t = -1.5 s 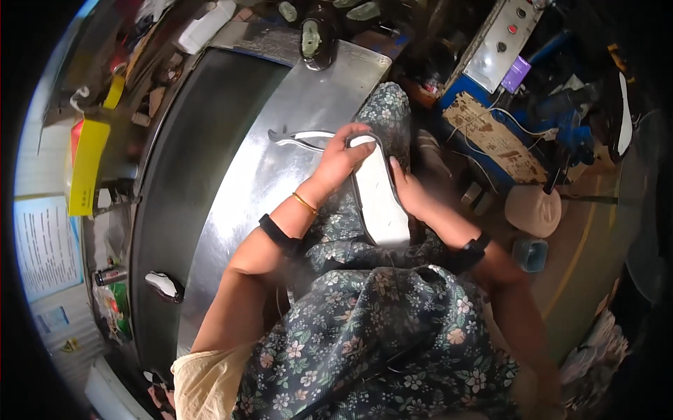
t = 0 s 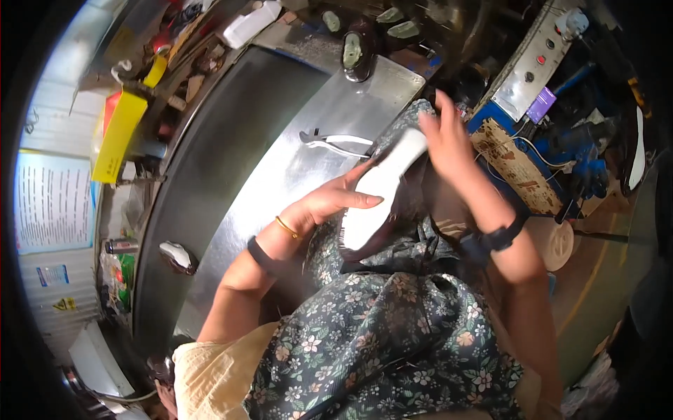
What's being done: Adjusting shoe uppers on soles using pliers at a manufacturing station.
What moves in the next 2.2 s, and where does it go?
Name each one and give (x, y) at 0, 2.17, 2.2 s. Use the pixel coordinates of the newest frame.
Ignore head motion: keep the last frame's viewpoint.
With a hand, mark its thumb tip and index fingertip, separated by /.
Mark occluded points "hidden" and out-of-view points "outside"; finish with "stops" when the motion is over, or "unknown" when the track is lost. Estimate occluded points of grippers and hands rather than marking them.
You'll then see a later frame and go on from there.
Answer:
dark shoe with white insole: (383, 192) (413, 223) (415, 225)
metal pliers with white handles: (334, 143) (432, 230) (431, 231)
left hand: (382, 208)/(384, 167) (407, 220)/(407, 202) (408, 218)/(410, 207)
right hand: (410, 121)/(427, 101) (434, 249)/(442, 249) (434, 250)/(442, 250)

